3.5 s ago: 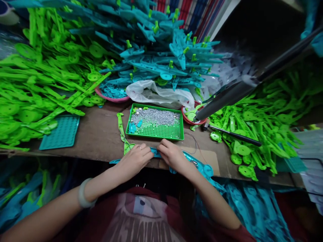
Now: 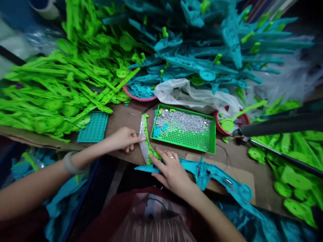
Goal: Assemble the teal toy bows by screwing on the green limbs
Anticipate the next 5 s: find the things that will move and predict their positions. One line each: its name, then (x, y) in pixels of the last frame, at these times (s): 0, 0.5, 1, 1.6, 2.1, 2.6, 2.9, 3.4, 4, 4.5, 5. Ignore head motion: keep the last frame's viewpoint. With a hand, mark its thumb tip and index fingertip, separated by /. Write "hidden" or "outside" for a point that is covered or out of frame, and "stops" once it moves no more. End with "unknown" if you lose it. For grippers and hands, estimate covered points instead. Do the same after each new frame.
clear plastic blade insert: (143, 140) (143, 142) (143, 142) (143, 142) (143, 142) (143, 142) (140, 149) (145, 150) (145, 148) (139, 157) (137, 151)
green limb cover half: hidden hidden (63, 67) (148, 142) (149, 145) (150, 144) (143, 152) (149, 152) (150, 151) (142, 156) (138, 148)
left hand: (148, 137)/(137, 141) (106, 54)/(104, 66) (80, 86)/(68, 81) (142, 173)/(142, 161) (147, 174)/(147, 156) (145, 176)/(152, 164) (145, 184)/(153, 169) (139, 169)/(138, 155) (143, 175)/(147, 167) (144, 194)/(153, 182) (143, 193)/(153, 182)
right hand: (154, 172)/(150, 155) (156, 166)/(150, 157) unknown

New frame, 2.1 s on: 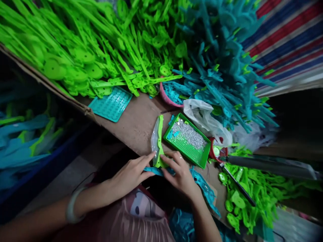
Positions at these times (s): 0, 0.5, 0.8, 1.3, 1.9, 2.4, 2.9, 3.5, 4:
clear plastic blade insert: (154, 139) (154, 139) (150, 144) (153, 146) (153, 145) (148, 151) (150, 145) (155, 141) (155, 141)
green limb cover half: (159, 143) (159, 143) (156, 148) (158, 150) (159, 150) (153, 152) (155, 143) (163, 144) (163, 144)
gray electric screwdriver: (270, 166) (270, 166) (270, 166) (270, 166) (270, 166) (270, 166) (270, 166) (269, 160) (233, 147)
left hand: (152, 170)/(158, 153) (151, 172)/(163, 162) (152, 179)/(162, 167) (152, 163)/(154, 149) (154, 169)/(159, 164) (150, 188)/(159, 179) (149, 186)/(159, 179) (191, 172)/(192, 158) (155, 187)/(170, 169)
right hand: (163, 168)/(159, 157) (162, 173)/(157, 163) (168, 167)/(166, 166) (157, 147)/(159, 137) (159, 149)/(156, 138) (156, 144)/(150, 143) (152, 133)/(150, 149) (252, 162)/(250, 152) (213, 140)/(214, 136)

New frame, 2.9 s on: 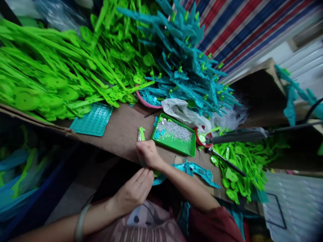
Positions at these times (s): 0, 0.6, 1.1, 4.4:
clear plastic blade insert: (140, 151) (147, 151) stops
green limb cover half: (144, 148) (152, 152) stops
gray electric screwdriver: (239, 136) (236, 134) (206, 134) hidden
left hand: (147, 189)/(155, 180) (181, 164)/(180, 151) (153, 187)/(163, 167) unknown
right hand: (136, 140)/(139, 155) (227, 139)/(224, 132) (191, 131)/(193, 127) unknown

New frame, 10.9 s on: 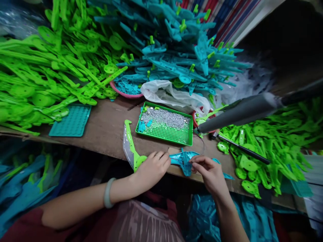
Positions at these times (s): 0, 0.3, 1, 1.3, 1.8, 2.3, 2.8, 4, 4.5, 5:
teal toy bow body: (183, 161) (182, 160) (182, 159) (184, 160) (184, 160) (184, 160) (184, 160) (184, 160) (177, 158) (184, 158)
green limb cover half: (133, 149) (133, 149) (133, 149) (133, 149) (133, 149) (133, 149) (133, 149) (133, 141) (132, 142) (128, 141)
gray electric screwdriver: (240, 113) (240, 113) (240, 113) (240, 113) (238, 103) (224, 117) (232, 110) (197, 112) (183, 162) (163, 193)
left hand: (165, 165)/(168, 160) (166, 165)/(168, 161) (165, 165)/(167, 161) (157, 153)/(163, 149) (116, 152)/(128, 147) (172, 127)/(172, 130) (167, 139)/(169, 135) (136, 164)/(144, 160) stops
right hand: (191, 162)/(193, 164) (193, 161)/(194, 161) (191, 160)/(191, 159) (214, 143)/(215, 138) (202, 109)/(208, 96) (195, 118)/(203, 109) (199, 113)/(207, 106) (175, 113)/(180, 109) (148, 160)/(154, 139) (124, 177)/(130, 180)

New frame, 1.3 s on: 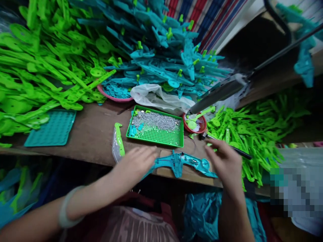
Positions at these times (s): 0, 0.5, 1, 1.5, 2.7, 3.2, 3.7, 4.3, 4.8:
green limb cover half: (121, 147) (121, 147) (121, 147) (121, 147) (125, 146) (124, 147) (120, 146) (118, 146) (114, 141)
gray electric screwdriver: (218, 93) (212, 101) (199, 109) (207, 103) (171, 111) (136, 153) (127, 189) (176, 137) (212, 100)
left hand: (150, 157)/(156, 152) (105, 158)/(119, 152) (164, 129)/(164, 132) (159, 141)/(162, 137) (129, 169)/(136, 165) (129, 169)/(137, 167) (127, 169)/(138, 166) (124, 168)/(135, 168) unknown
right hand: (204, 144)/(205, 138) (191, 112)/(196, 99) (185, 121)/(192, 111) (189, 116)/(195, 108) (166, 115)/(171, 111) (138, 165)/(145, 143) (115, 184)/(122, 187) unknown

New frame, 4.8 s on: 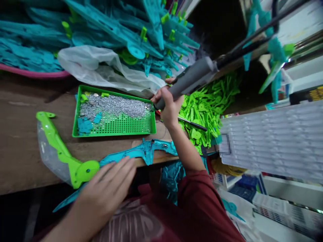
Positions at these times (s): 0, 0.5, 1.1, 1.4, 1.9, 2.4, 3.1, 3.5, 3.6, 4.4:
teal toy bow body: (146, 150) (136, 158) (134, 160) (132, 159) (130, 162) (132, 162) (116, 153) (118, 166) (118, 167) (123, 157)
gray electric screwdriver: (187, 82) (232, 114) stops
thin wire with LED lights: hidden (163, 133) (163, 133) (163, 133) (163, 133) (163, 133) (165, 136) (173, 136) (173, 140) (219, 177)
right hand: (162, 88)/(161, 85) (157, 145)/(155, 143) (144, 155)/(143, 157) (146, 154)/(143, 156) (141, 167)/(140, 164) (147, 161)/(142, 157) (169, 150)/(165, 146) (170, 143)/(167, 144) (171, 140)/(168, 142) (236, 184)/(229, 176)

